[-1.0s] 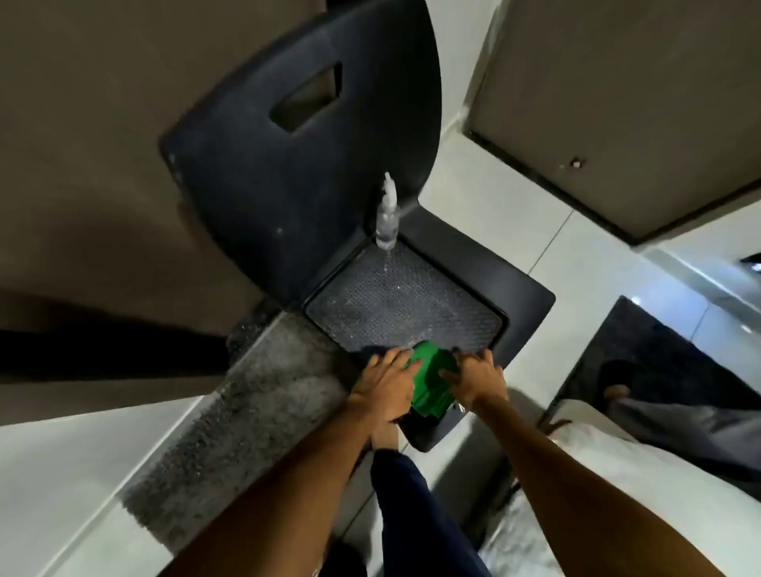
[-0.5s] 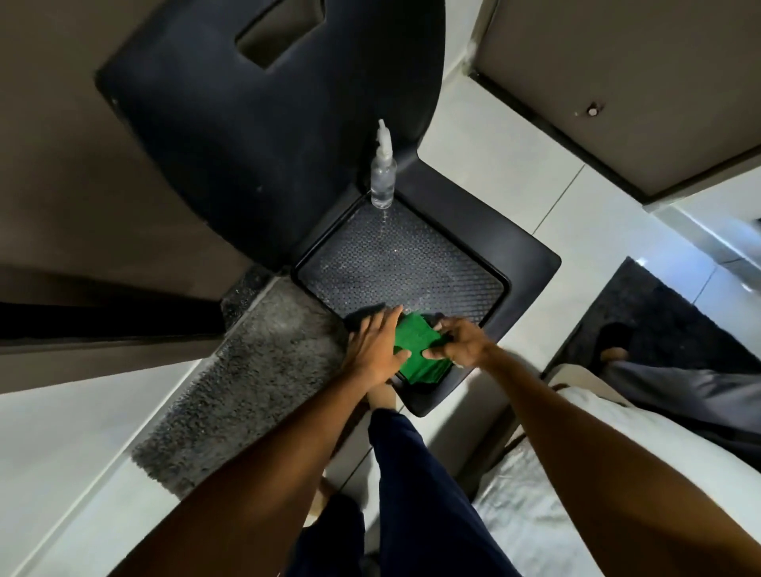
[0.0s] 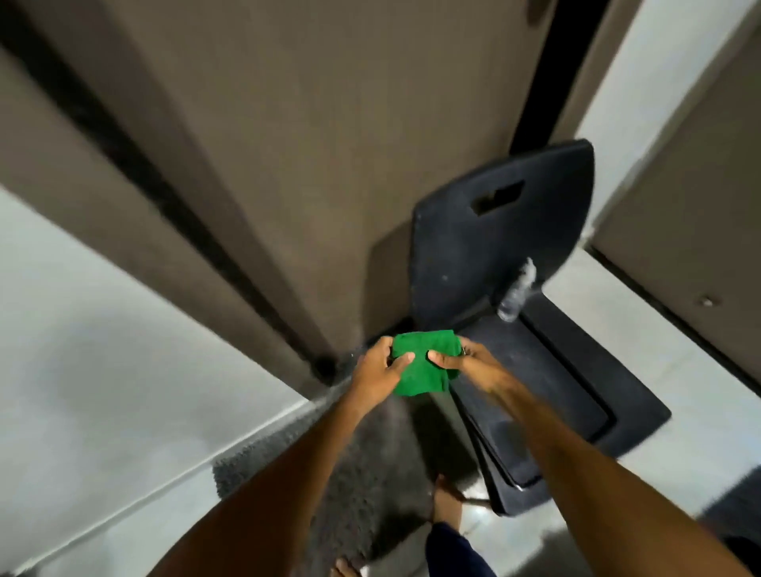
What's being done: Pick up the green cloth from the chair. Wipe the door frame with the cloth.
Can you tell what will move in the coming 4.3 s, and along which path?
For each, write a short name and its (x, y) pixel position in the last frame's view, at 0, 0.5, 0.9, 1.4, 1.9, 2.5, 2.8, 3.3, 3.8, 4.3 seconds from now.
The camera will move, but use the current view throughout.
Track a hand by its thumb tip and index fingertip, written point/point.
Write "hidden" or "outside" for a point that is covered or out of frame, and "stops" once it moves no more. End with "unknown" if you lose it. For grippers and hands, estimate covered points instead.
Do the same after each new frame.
green cloth: (424, 362) (21, 131) hidden hidden hidden hidden hidden hidden hidden hidden
left hand: (413, 357)/(400, 353) (71, 188)/outside unknown
right hand: (429, 359)/(427, 349) (70, 109)/(72, 10) unknown

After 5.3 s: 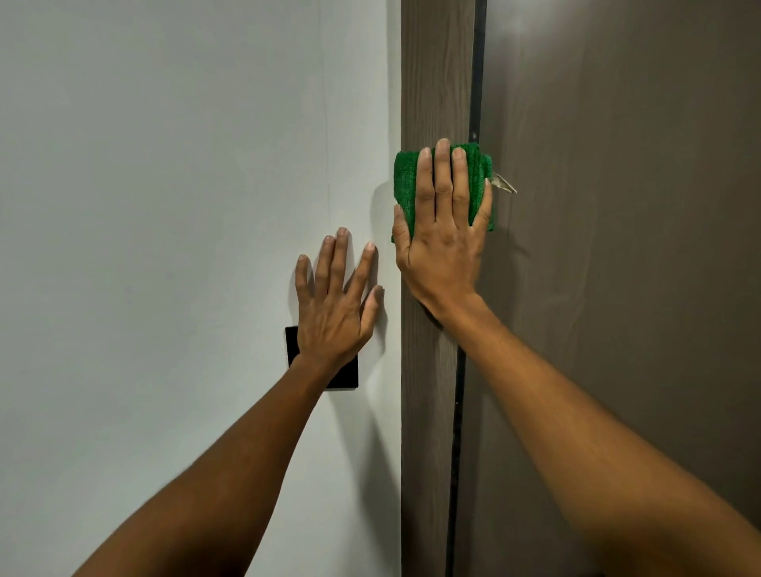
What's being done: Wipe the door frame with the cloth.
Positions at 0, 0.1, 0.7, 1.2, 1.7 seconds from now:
green cloth: (442, 193) (441, 221) (434, 373) (465, 419) outside
left hand: (376, 289)/(363, 241) (376, 288)/(362, 241) (382, 304)/(371, 259) (447, 438)/(422, 412) outside
right hand: (403, 204)/(433, 154) (403, 231)/(434, 184) (419, 381)/(430, 336) (465, 415)/(486, 411) outside

